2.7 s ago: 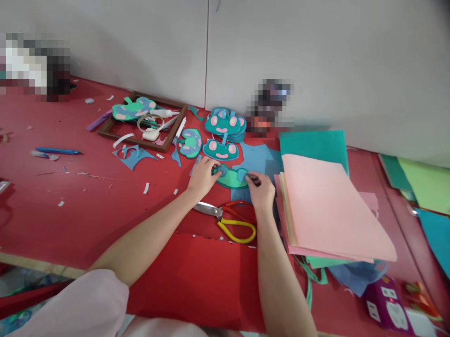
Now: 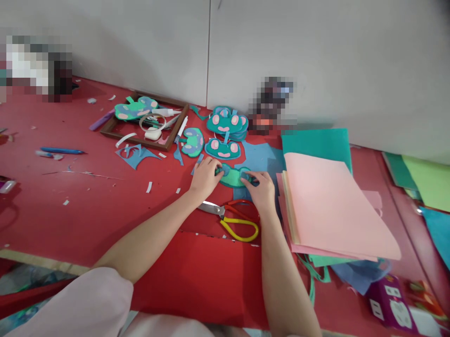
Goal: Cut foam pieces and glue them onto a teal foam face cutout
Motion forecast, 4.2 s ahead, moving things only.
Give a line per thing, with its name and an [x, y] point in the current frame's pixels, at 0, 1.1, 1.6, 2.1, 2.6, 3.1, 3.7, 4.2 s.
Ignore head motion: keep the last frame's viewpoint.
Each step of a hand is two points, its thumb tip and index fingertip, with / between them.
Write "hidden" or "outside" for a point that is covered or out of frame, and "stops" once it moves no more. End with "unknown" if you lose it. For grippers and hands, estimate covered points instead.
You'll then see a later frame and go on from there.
small blue foam circle: [225, 169] [226, 170] [235, 164] [235, 173] [227, 168] stops
left hand: [220, 172]/[221, 169] [225, 177]/[224, 174] [229, 165]/[229, 165] [232, 173]/[233, 174] [221, 170]/[222, 170] [218, 169]/[218, 172] [218, 169]/[218, 172] [209, 157]/[213, 160]
right hand: [244, 177]/[245, 173] [254, 174]/[250, 172] [250, 172]/[246, 169] [242, 175]/[241, 175] [250, 175]/[248, 176] [249, 176]/[247, 176] [249, 175]/[247, 176] [264, 170]/[262, 172]

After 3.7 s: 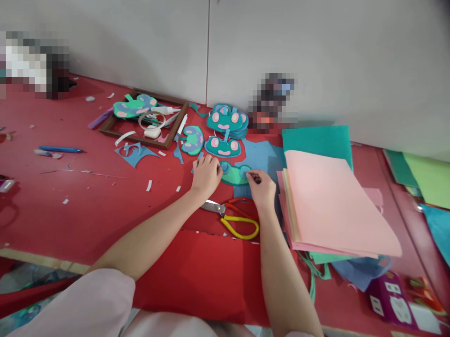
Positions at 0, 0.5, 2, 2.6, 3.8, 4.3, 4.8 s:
left hand: [218, 167]/[218, 170] [209, 155]/[213, 158] [222, 170]/[224, 164] [223, 171]/[224, 164] [223, 171]/[224, 164] [223, 171]/[224, 165] [211, 156]/[217, 159]
right hand: [249, 173]/[247, 174] [264, 168]/[262, 170] [243, 174]/[247, 171] [245, 175]/[248, 177] [248, 172]/[246, 174] [250, 172]/[250, 176] [249, 173]/[251, 177]

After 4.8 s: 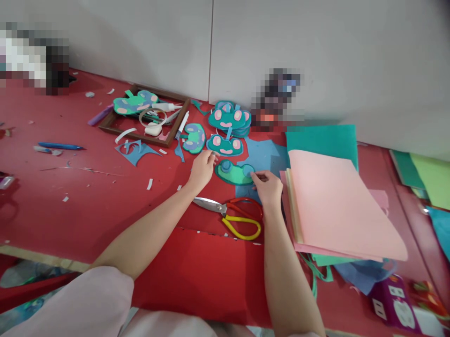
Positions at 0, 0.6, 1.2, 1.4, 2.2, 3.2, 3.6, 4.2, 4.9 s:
left hand: [213, 155]/[219, 158] [224, 168]/[227, 162] [225, 170]/[227, 161] [225, 170]/[227, 162] [225, 170]/[227, 162] [223, 168]/[225, 164] [221, 163]/[223, 162] [222, 168]/[224, 162] [213, 154]/[218, 156]
right hand: [252, 172]/[253, 176] [252, 172]/[253, 176] [251, 173]/[253, 176] [251, 173]/[253, 174] [248, 172]/[249, 167] [249, 171]/[249, 169] [256, 172]/[255, 170] [251, 171]/[252, 169] [265, 168]/[258, 169]

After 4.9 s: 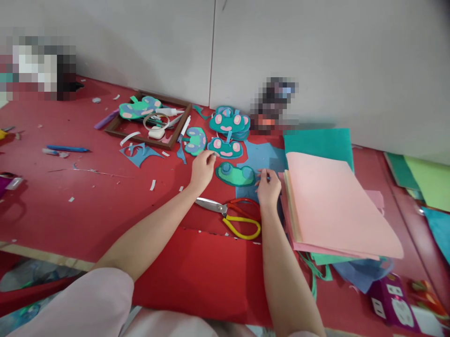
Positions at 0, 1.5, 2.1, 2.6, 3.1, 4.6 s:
thin white tape roll: [156, 122] [156, 122] [151, 121] [240, 152] [243, 170] [242, 171]
left hand: [214, 157]/[219, 158] [188, 142]/[191, 142] [163, 135]/[170, 132] [231, 161]/[237, 167] [231, 181]/[237, 176] [245, 179]/[232, 181]
right hand: [264, 169]/[257, 170] [259, 170]/[254, 172] [259, 172]/[253, 172] [268, 163]/[247, 164] [251, 173]/[247, 177] [247, 174]/[241, 178]

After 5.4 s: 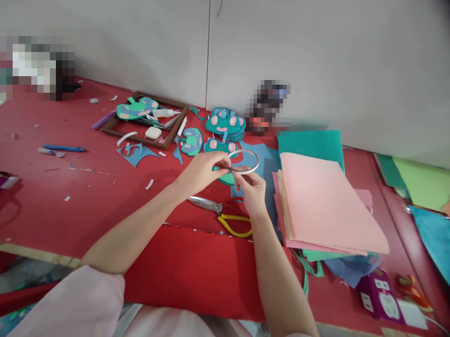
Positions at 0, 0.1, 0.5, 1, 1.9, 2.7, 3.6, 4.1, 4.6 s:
thin white tape roll: [243, 161] [243, 168] [248, 160] [246, 161] [253, 160] [272, 160] [269, 161] [268, 160] [246, 165]
left hand: [230, 170]/[230, 169] [229, 171]/[229, 169] [228, 174]/[230, 172] [229, 172]/[230, 173] [228, 165]/[231, 166] [208, 143]/[215, 145] [209, 143]/[215, 146] [217, 149]/[221, 149] [229, 175]/[232, 169]
right hand: [236, 173]/[233, 171] [235, 173]/[232, 170] [234, 175]/[232, 169] [236, 174]/[234, 170] [240, 172]/[239, 168] [263, 166]/[262, 164] [260, 167]/[259, 165] [258, 167]/[257, 165] [236, 176]/[235, 173]

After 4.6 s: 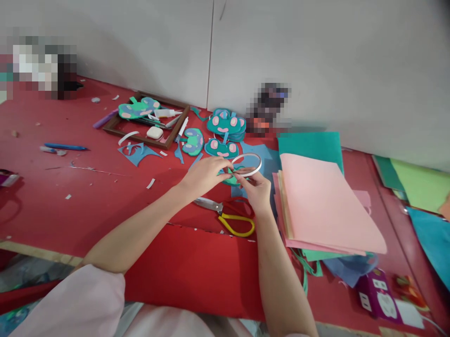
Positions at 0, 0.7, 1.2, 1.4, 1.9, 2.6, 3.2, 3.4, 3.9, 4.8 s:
thin white tape roll: [246, 165] [248, 163] [251, 160] [249, 159] [245, 160] [247, 162] [272, 159] [270, 159] [255, 165] [250, 171]
short white tape strip: hidden hidden hidden hidden hidden [241, 179] [224, 169] [223, 167] [226, 156] [236, 164]
left hand: [230, 175]/[233, 169] [230, 173]/[233, 174] [235, 175]/[233, 177] [234, 174]/[233, 177] [237, 176]/[236, 176] [241, 179]/[243, 179] [223, 167]/[225, 167] [222, 168]/[223, 166] [221, 164]/[226, 156] [229, 161]/[235, 162]
right hand: [236, 175]/[235, 172] [237, 174]/[237, 170] [240, 174]/[239, 173] [241, 172]/[241, 170] [242, 171]/[241, 170] [252, 173]/[250, 175] [276, 170]/[276, 173] [272, 169]/[271, 171] [266, 168]/[261, 163] [244, 170]/[242, 169]

